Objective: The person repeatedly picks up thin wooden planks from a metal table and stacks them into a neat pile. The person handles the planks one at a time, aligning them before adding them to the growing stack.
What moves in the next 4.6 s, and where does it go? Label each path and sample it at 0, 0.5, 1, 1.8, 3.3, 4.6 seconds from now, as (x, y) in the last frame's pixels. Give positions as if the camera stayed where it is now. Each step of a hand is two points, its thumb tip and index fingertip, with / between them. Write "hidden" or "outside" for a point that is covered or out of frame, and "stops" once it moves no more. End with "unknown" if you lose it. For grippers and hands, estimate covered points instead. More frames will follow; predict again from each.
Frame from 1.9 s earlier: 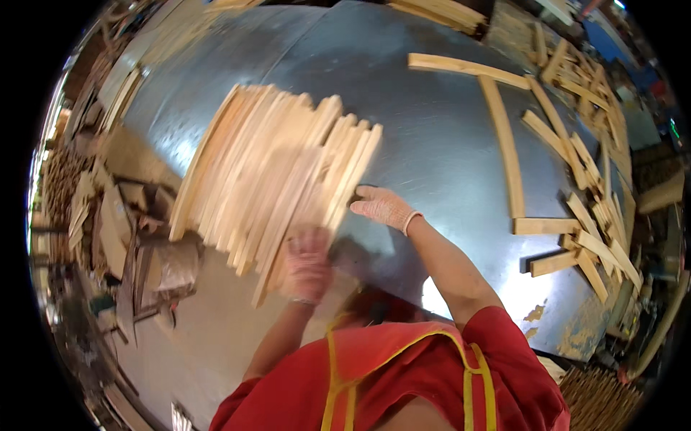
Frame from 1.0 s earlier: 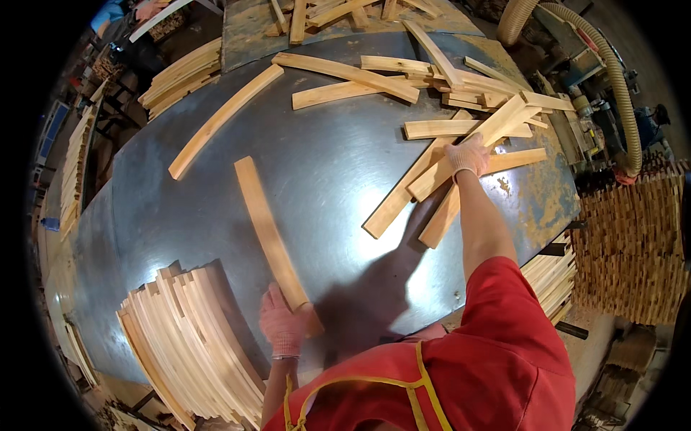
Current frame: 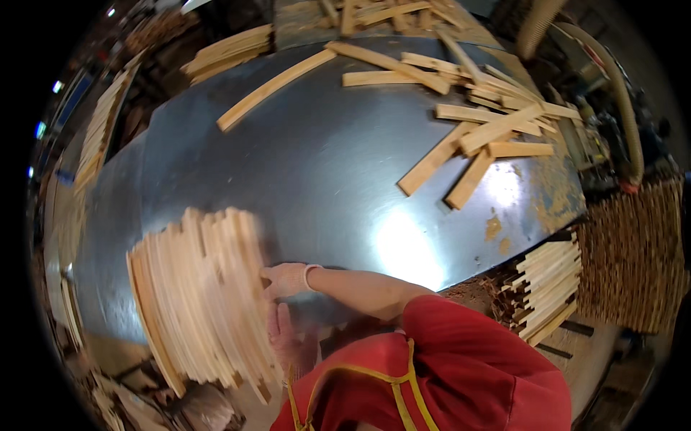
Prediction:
light wooden plank: (502, 127) (502, 127) (492, 108) (268, 275) hidden hidden
light wooden plank: (520, 149) (517, 156) (499, 175) (286, 267) hidden hidden
light wooden plank: (435, 159) (435, 159) (435, 159) (435, 159) (293, 260) hidden
light wooden plank: (475, 115) (475, 115) (475, 115) (475, 115) (362, 224) (302, 285)
light wooden plank: hidden hidden hidden (478, 122) (478, 122) (442, 210)
light wooden plank: hidden hidden hidden hidden (494, 148) (431, 166)
left hand: (311, 328)/(282, 303) (391, 216)/(379, 180) (385, 204)/(381, 172) (326, 326)/(299, 307) (314, 319)/(294, 307) (397, 289)/(379, 268)
right hand: (271, 293)/(268, 266) (517, 154)/(522, 164) (507, 168)/(502, 165) (312, 316)/(310, 298) (356, 219)/(359, 222) (449, 163)/(436, 141)

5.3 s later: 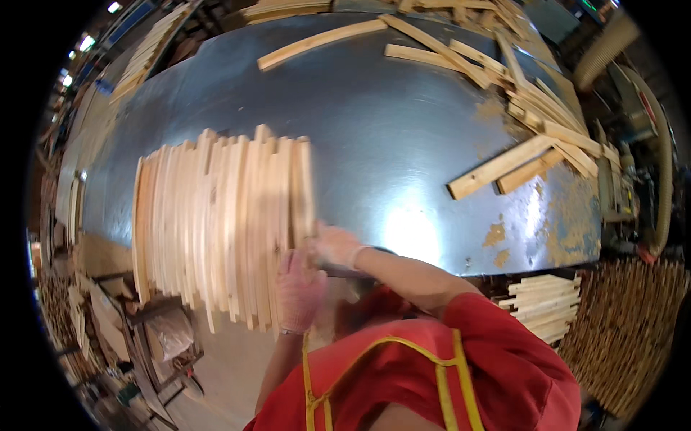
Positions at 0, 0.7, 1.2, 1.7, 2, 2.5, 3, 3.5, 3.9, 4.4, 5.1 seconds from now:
light wooden plank: (502, 165) (494, 185) (464, 184) (318, 212) (327, 207) hidden hidden hidden hidden hidden hidden
light wooden plank: (529, 170) (529, 170) (499, 193) (313, 206) (313, 208) hidden hidden hidden hidden hidden hidden
light wooden plank: hidden hidden (522, 171) (522, 171) (522, 171) (468, 167) (448, 176) (339, 206) hidden hidden hidden
light wooden plank: hidden hidden hidden (551, 158) (551, 158) (545, 150) (507, 149) (355, 198) hidden hidden hidden
light wooden plank: hidden hidden hidden hidden hidden hidden hidden (568, 150) (573, 143) (517, 170) (382, 212)
light wooden plank: hidden hidden hidden hidden hidden hidden (536, 144) (536, 144) (536, 144) (539, 142) (441, 193)
left hand: (321, 273)/(305, 250) (420, 250)/(415, 213) (408, 261)/(400, 236) (329, 272)/(311, 252) (360, 283)/(344, 257) (447, 241)/(437, 201) (418, 234)/(410, 217) (362, 267)/(336, 241) (379, 267)/(372, 237) (452, 230)/(450, 195) (397, 264)/(381, 259)
right hand: (311, 242)/(323, 234) (492, 174)/(494, 168) (510, 180)/(517, 175) (326, 260)/(326, 237) (454, 176)/(455, 172) (514, 180)/(522, 154) (505, 172)/(498, 145) (340, 229)/(346, 219) (500, 152)/(497, 138) (504, 141)/(499, 124) (437, 135)/(434, 145)

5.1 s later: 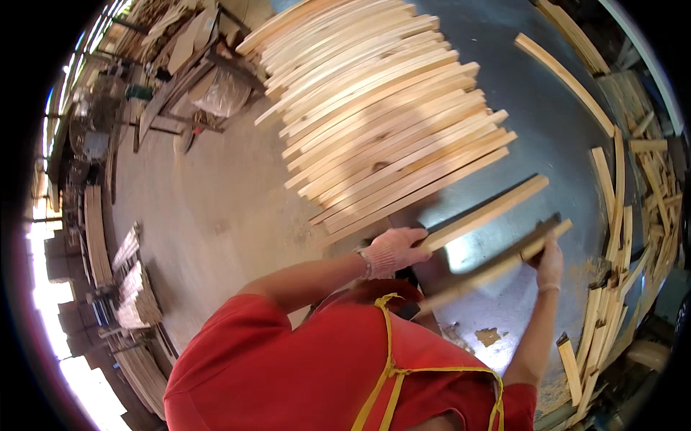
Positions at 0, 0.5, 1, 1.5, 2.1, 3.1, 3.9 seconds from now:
bundle of wooden planks: (405, 172) (425, 186) (446, 195) (556, 132) (435, 176) (450, 163) (450, 163)
wooden plank with dark streak: hidden hidden hidden hidden (399, 101) (492, 142) hidden
left hand: (426, 257)/(421, 240) (309, 177)/(311, 174) (422, 163)/(404, 149) (524, 122)/(495, 63) (373, 138)/(388, 129) (504, 155)/(492, 120) (359, 144)/(358, 117)
right hand: (551, 234)/(540, 235) (483, 198)/(493, 198) (500, 193)/(504, 195) (608, 205)/(617, 198) (438, 242)/(459, 225) (457, 212)/(464, 189) (624, 215)/(616, 212)

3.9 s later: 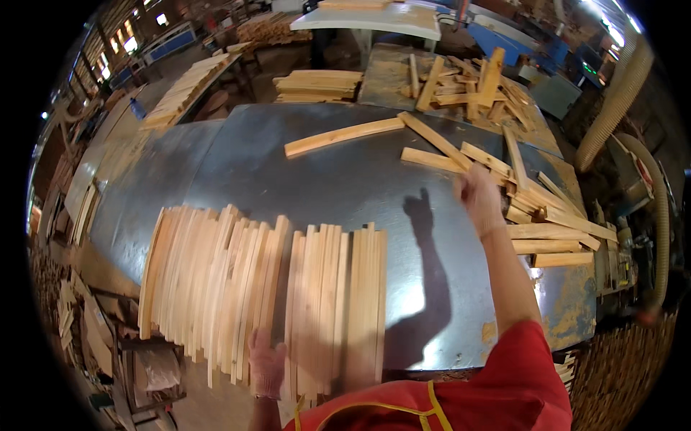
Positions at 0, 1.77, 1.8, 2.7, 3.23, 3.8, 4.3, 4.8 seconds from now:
bundle of wooden planks: (337, 307) (214, 272) (215, 284) stops
light wooden plank: hidden (509, 222) (509, 222) (525, 197) (450, 268) (336, 213) (379, 242) (354, 256)
light wooden plank: hidden (546, 240) (546, 240) (556, 213) (481, 315) (358, 275) (394, 260) (360, 255)
light wooden plank: hidden hidden hidden hidden (522, 253) (522, 253) (522, 253) (495, 272)
left hand: (280, 344)/(262, 328) (242, 294)/(231, 269) (259, 293)/(251, 267) (377, 301)/(382, 279) (389, 314)/(399, 282) (337, 252)/(346, 247) (377, 308)/(361, 273) (345, 308)/(347, 287)
right hand: (466, 177)/(460, 182) (450, 278)/(463, 269) (469, 277)/(484, 269) (508, 242)/(512, 212) (446, 311)/(453, 287) (358, 244)/(355, 246) (443, 258)/(444, 248) (482, 280)/(481, 263)

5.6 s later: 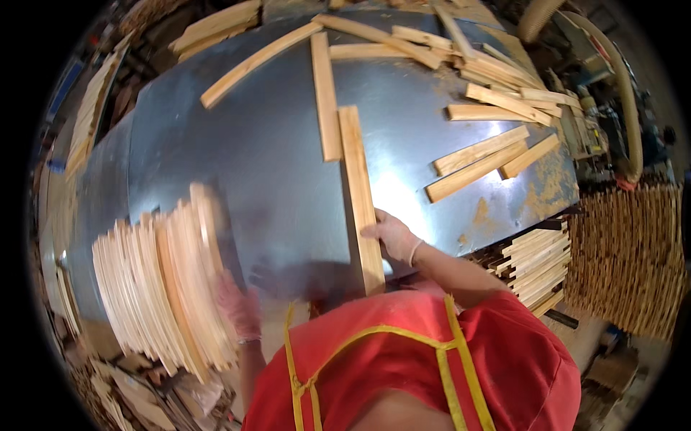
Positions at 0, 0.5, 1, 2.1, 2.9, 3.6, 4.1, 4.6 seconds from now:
light wooden plank: (325, 95) (325, 95) (325, 139) (218, 264) hidden hidden hidden hidden
light wooden plank: (360, 199) (227, 255) hidden hidden hidden hidden hidden hidden
light wooden plank: (480, 150) (479, 153) (415, 140) (363, 160) (195, 210) hidden hidden hidden
light wooden plank: (475, 170) (475, 170) (475, 170) (478, 179) (283, 229) (311, 14) hidden hidden
light wooden plank: (378, 37) (378, 37) (378, 37) (378, 37) (378, 37) (378, 37) (331, 32) (376, 144)
left hand: (249, 290)/(225, 271) (334, 196)/(319, 170) (330, 197)/(336, 189) (344, 228)/(320, 203) (236, 285)/(226, 278) (305, 224)/(280, 212) (316, 229)/(289, 213) (297, 240)/(268, 222)
right hand: (363, 223)/(355, 204) (486, 152)/(473, 135) (428, 155)/(422, 139) (474, 188)/(471, 165) (288, 225)/(290, 221) (326, 79)/(325, 80) (337, 66)/(342, 43) (416, 188)/(392, 180)

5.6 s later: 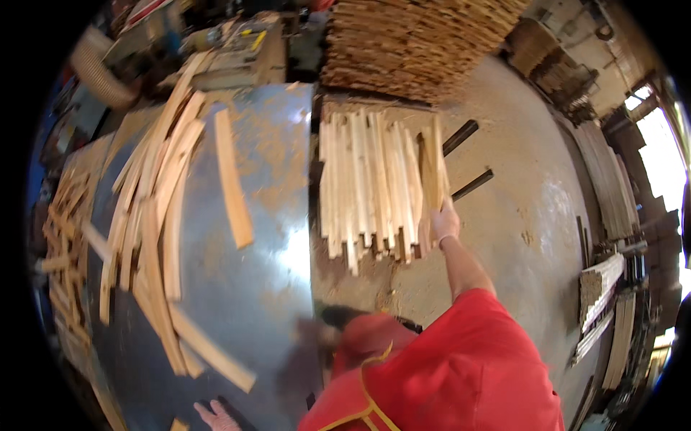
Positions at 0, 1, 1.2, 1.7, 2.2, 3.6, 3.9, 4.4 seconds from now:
light wooden plank: (211, 347) (231, 410) outside outside hidden hidden hidden hidden
light wooden plank: hidden (195, 334) (194, 325) (245, 414) (229, 386) hidden hidden hidden
light wooden plank: (163, 356) (163, 356) (163, 356) (163, 356) (163, 356) outside outside outside
light wooden plank: hidden hidden hidden (113, 275) (113, 275) (218, 313) (215, 396) outside
left hand: (214, 400)/(199, 403) (293, 423)/(283, 417) outside outside (296, 414)/(273, 420) outside outside outside
right hand: (431, 210)/(439, 202) (238, 336)/(218, 313) (226, 354)/(206, 330) (242, 405)/(218, 376) (147, 309)/(135, 297) (224, 306)/(200, 317) (220, 385)/(208, 377) outside

